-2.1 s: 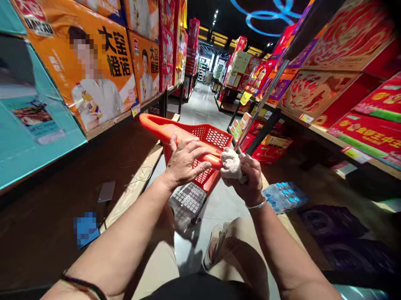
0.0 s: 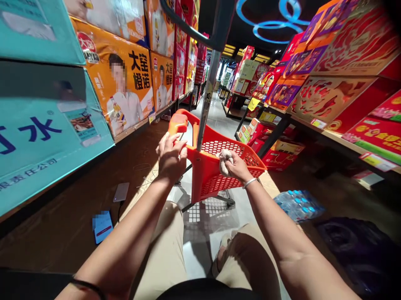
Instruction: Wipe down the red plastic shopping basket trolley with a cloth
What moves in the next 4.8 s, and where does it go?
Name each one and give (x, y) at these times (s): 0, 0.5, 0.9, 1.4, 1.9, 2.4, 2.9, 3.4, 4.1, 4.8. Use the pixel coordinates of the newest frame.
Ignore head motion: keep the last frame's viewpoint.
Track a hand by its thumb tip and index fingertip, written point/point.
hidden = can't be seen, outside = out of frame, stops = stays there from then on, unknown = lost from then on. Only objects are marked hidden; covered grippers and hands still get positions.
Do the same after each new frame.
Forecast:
red plastic shopping trolley: (216, 163) (215, 167) (210, 167) (216, 170) (219, 182) (213, 184) (211, 182) (212, 182) (212, 179) (210, 179)
off-white cleaning cloth: (225, 161) (213, 167) (216, 173) (207, 171) (207, 158) (206, 144) (201, 149) (194, 140) (211, 143) (204, 164)
left hand: (188, 149)/(190, 143) (193, 147)/(181, 131) (188, 148)/(182, 131) (192, 140)/(183, 126) (189, 141)/(178, 125) (183, 142)/(173, 125) (182, 143)/(173, 125) (183, 144)/(186, 128) (185, 144)/(190, 134) (185, 145)/(191, 135)
right hand: (226, 161)/(223, 156) (213, 168)/(209, 161) (216, 173)/(214, 167) (207, 172)/(206, 166) (204, 154)/(204, 149) (208, 143)/(210, 136) (200, 158)/(195, 151) (191, 150)/(184, 144) (210, 149)/(205, 143) (204, 166)/(205, 156)

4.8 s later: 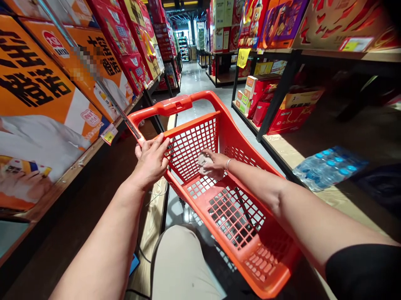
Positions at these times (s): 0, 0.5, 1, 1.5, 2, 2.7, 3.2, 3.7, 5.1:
red plastic shopping trolley: (216, 190) (217, 190) (215, 191) (215, 190) (218, 191) (218, 192) (218, 196) (218, 196) (211, 199)
off-white cleaning cloth: (205, 163) (211, 175) (209, 184) (208, 179) (208, 176) (208, 173) (209, 181) (205, 140) (235, 171)
left hand: (166, 157)/(171, 139) (167, 158)/(172, 138) (166, 158)/(172, 138) (166, 157)/(171, 137) (165, 158)/(172, 139) (165, 159)/(172, 140) (165, 161)/(173, 141) (164, 161)/(171, 140) (183, 175)/(180, 161)
right hand: (205, 167)/(203, 153) (217, 187)/(212, 174) (205, 181)/(205, 173) (208, 195)/(200, 179) unknown

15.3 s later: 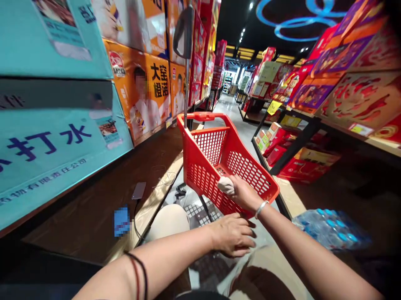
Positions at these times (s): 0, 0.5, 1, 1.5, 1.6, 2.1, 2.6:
red plastic shopping trolley: (222, 167) (232, 169) (240, 166) (240, 164) (238, 167) (236, 168) (235, 169)
off-white cleaning cloth: (226, 185) (267, 185) (235, 152) (224, 158) (228, 159) (239, 164) (252, 175)
left hand: (250, 250)/(253, 244) (194, 151)/(195, 137) (220, 159)/(214, 152) (221, 156)/(215, 153) (222, 155)/(216, 153) (226, 161)/(216, 153) (216, 159)/(209, 154)
right hand: (229, 191)/(225, 183) (267, 189)/(264, 186) (228, 162)/(232, 149) (221, 160)/(221, 153) (222, 161)/(223, 155) (234, 167)/(234, 163) (247, 177)/(247, 173)

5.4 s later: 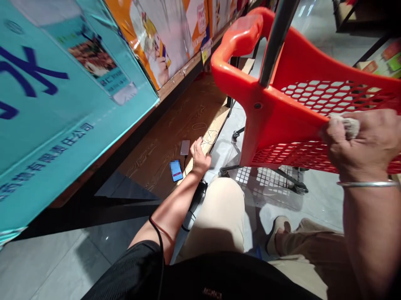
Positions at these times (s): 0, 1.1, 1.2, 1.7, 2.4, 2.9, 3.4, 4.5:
red plastic shopping trolley: (307, 108) (382, 147) (383, 146) (386, 147) (389, 141) (389, 138) (384, 147) outside
off-white cleaning cloth: (345, 126) (326, 128) (348, 134) (311, 121) (269, 162) (283, 155) (328, 142) hidden
left hand: (207, 154)/(203, 139) (283, 117)/(285, 104) (282, 121)/(285, 104) (280, 125)/(286, 107) (288, 122)/(287, 110) (287, 126)/(289, 110) (285, 126)/(290, 108) (307, 129)/(334, 77)
right hand: (333, 122)/(343, 118) (307, 148)/(314, 131) (328, 151)/(336, 136) (291, 140)/(299, 114) (254, 173)/(247, 172) (264, 166)/(257, 161) (324, 158)/(324, 138) unknown

